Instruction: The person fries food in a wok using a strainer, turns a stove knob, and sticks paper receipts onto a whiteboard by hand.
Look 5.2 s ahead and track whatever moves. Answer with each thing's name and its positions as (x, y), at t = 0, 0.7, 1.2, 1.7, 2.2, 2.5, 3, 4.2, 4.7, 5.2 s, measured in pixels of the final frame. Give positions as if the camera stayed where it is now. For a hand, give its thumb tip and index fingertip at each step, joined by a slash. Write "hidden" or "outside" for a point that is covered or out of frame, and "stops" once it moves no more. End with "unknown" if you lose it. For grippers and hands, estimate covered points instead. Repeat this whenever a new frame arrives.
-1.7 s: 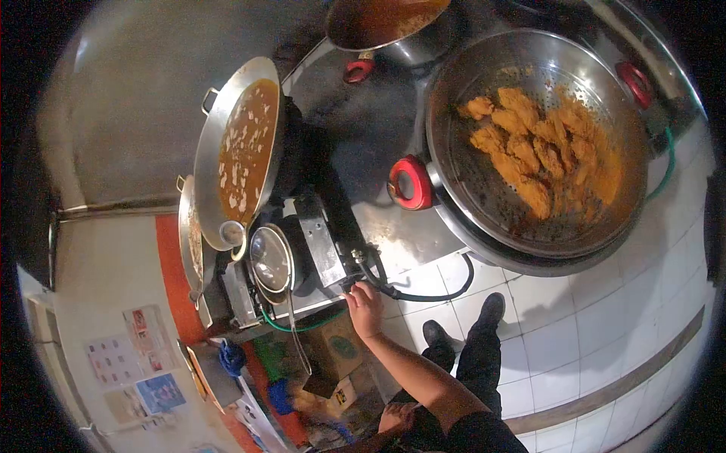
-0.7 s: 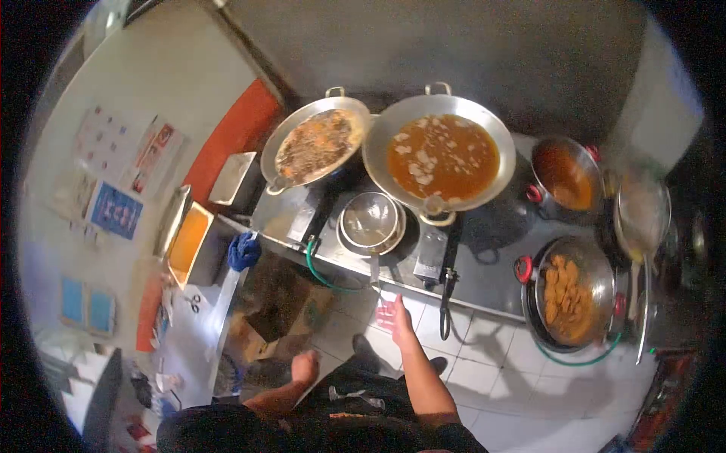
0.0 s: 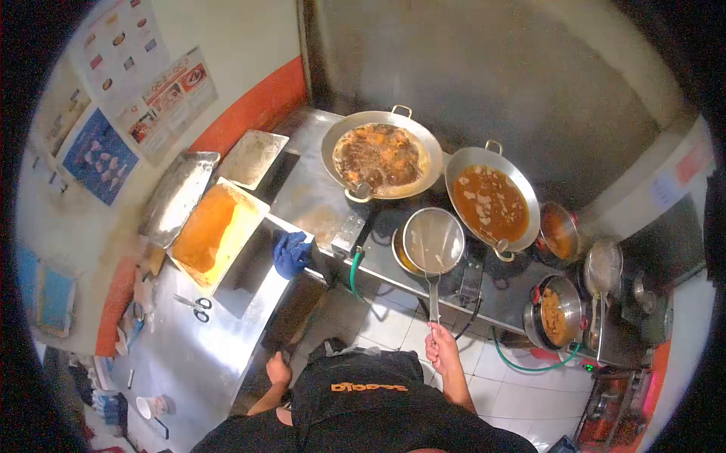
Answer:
long-handled mesh strainer: (433, 241) (438, 146) (394, 160) (404, 162) (407, 161) (402, 155) (397, 140) (393, 149) (406, 153) (423, 149)
white paper receipt: hidden hidden (294, 371) (288, 358) (288, 355) (289, 358) (288, 350) (290, 357) stops
left hand: (285, 364)/(282, 357) (290, 372)/(283, 366) (298, 375)/(289, 371) (291, 361)/(285, 359) (289, 359)/(283, 354) (290, 362)/(284, 357) (288, 353)/(284, 349) (291, 362)/(287, 358) (292, 364)/(288, 361) (291, 359)/(286, 355)
right hand: (435, 331)/(431, 326) (423, 184)/(420, 182) (386, 178)/(390, 178) (417, 184)/(418, 184) (431, 186)/(432, 189) (435, 188)/(434, 187) (439, 185)/(431, 176) (406, 173)/(405, 169) (428, 172)/(428, 172) (442, 175)/(441, 179)

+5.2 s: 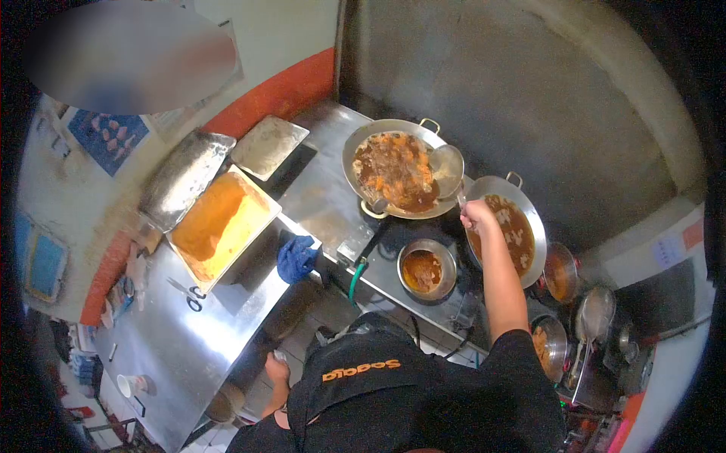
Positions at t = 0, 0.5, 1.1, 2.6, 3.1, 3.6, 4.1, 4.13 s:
long-handled mesh strainer: (446, 171) (446, 176) (436, 160) (416, 182) (428, 178) (432, 174) stops
right hand: (465, 208)/(463, 212) (466, 235)/(463, 223) (457, 232)/(456, 213) (440, 215)/(437, 213) (458, 210)/(457, 207) (465, 213)/(461, 216) (472, 234)/(463, 224) (472, 231)/(464, 221)

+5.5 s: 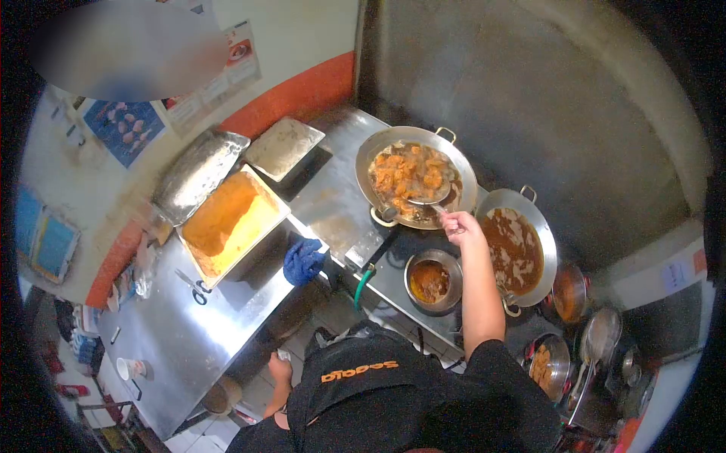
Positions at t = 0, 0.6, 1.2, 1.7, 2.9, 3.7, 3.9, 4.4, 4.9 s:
long-handled mesh strainer: (429, 185) (451, 185) (463, 164) (440, 177) (443, 170) (451, 188) (437, 193) stops
right hand: (446, 216)/(444, 213) (471, 221)/(471, 219) (475, 210)/(474, 209) (451, 203)/(448, 202) (463, 215)/(460, 218) (455, 226)/(451, 227) (446, 228)/(444, 226) (453, 231)/(452, 228) (460, 240)/(459, 232)

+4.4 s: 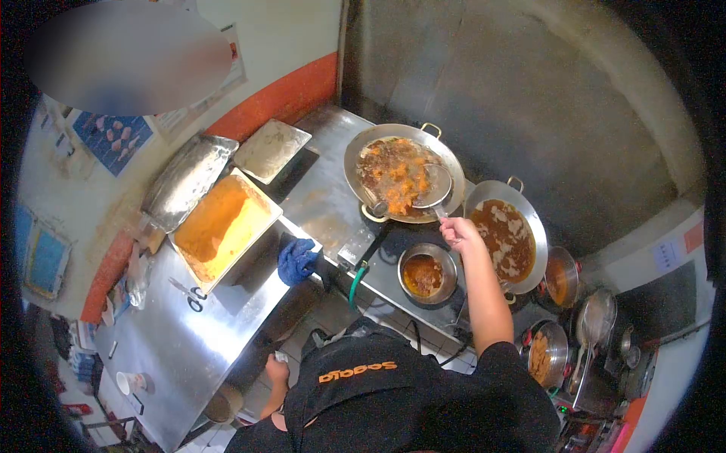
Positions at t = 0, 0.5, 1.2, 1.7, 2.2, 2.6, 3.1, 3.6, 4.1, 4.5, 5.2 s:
long-handled mesh strainer: (430, 186) (429, 183) (439, 170) (446, 170) (416, 174) (415, 170) (427, 181) (437, 176) (443, 171) (455, 169) (423, 190)
right hand: (444, 223)/(443, 219) (452, 231)/(450, 223) (462, 233)/(460, 219) (451, 204)/(450, 206) (433, 201)/(431, 198) (438, 202)/(436, 200) (455, 210)/(454, 209) (462, 210)/(462, 214) (472, 222)/(468, 213) (469, 220)/(467, 218) (436, 222)/(435, 221)

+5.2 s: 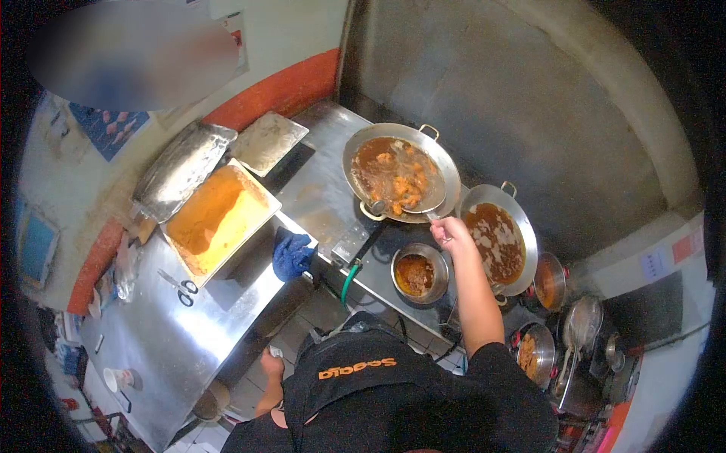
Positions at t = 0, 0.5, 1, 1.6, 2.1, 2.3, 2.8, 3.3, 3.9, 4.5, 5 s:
long-handled mesh strainer: (424, 190) (435, 188) (436, 179) (456, 160) (422, 178) (415, 175) (428, 177) (436, 171) (439, 152) (445, 164) (430, 205)
white paper receipt: (276, 352) (274, 348) (270, 352) (268, 351) (275, 364) (278, 360) (276, 354) (273, 355) (274, 354) (269, 353) (262, 360)
right hand: (436, 222)/(435, 222) (447, 228)/(446, 231) (453, 231)/(449, 223) (456, 217)/(457, 208) (434, 206)/(434, 205) (432, 202)/(430, 200) (448, 207)/(448, 206) (459, 206)/(456, 206) (457, 214)/(455, 205) (451, 212)/(451, 216) (427, 302)/(419, 305)

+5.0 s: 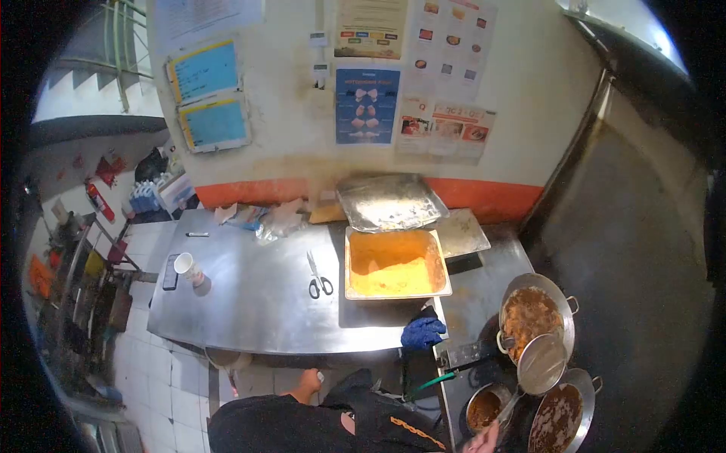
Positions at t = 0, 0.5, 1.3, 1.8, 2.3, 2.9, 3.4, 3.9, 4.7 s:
long-handled mesh strainer: (541, 364) (495, 413) (496, 406) (496, 406) (496, 406) hidden hidden hidden hidden
white paper receipt: (320, 377) (322, 374) (325, 369) (323, 368) (291, 449) outside hidden hidden hidden
left hand: (320, 379)/(319, 374) (321, 374)/(321, 375) (321, 372)/(323, 366) (315, 369)/(320, 359) (285, 452)/(291, 442) outside unknown
right hand: (497, 428)/(491, 427) outside (449, 435)/(444, 433) outside outside/(306, 449) outside unknown

